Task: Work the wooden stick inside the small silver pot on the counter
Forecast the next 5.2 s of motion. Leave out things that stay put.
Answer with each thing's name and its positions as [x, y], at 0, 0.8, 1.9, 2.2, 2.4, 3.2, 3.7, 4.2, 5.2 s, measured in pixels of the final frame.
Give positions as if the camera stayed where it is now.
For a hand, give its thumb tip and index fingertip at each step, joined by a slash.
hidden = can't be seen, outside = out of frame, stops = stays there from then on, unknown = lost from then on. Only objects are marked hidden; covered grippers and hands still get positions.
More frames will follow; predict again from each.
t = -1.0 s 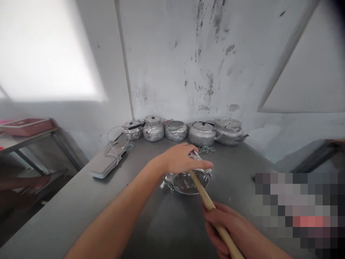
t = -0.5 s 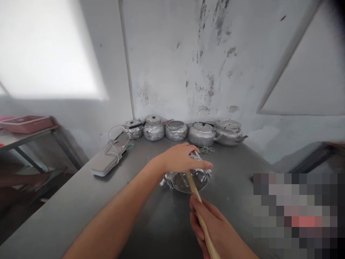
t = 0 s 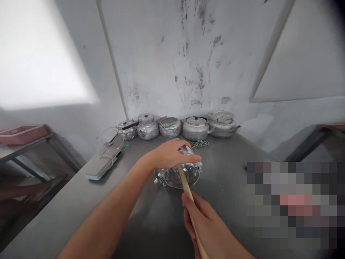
right hand: [181, 195]/[182, 214] [183, 189]/[183, 214] [188, 195]/[180, 213] [187, 194]/[180, 212] [186, 195]/[180, 213] [186, 196]/[180, 215] [183, 193]/[181, 215] [187, 197]/[180, 213] [187, 197]/[181, 215]

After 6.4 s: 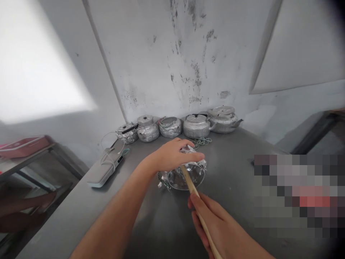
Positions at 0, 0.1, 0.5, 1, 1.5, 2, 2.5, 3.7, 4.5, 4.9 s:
right hand: [192, 197]/[188, 216] [193, 196]/[187, 214] [179, 205]/[178, 204] [178, 207]/[178, 205] [179, 205]/[178, 203] [194, 196]/[189, 215] [193, 196]/[187, 216] [191, 192]/[185, 208] stops

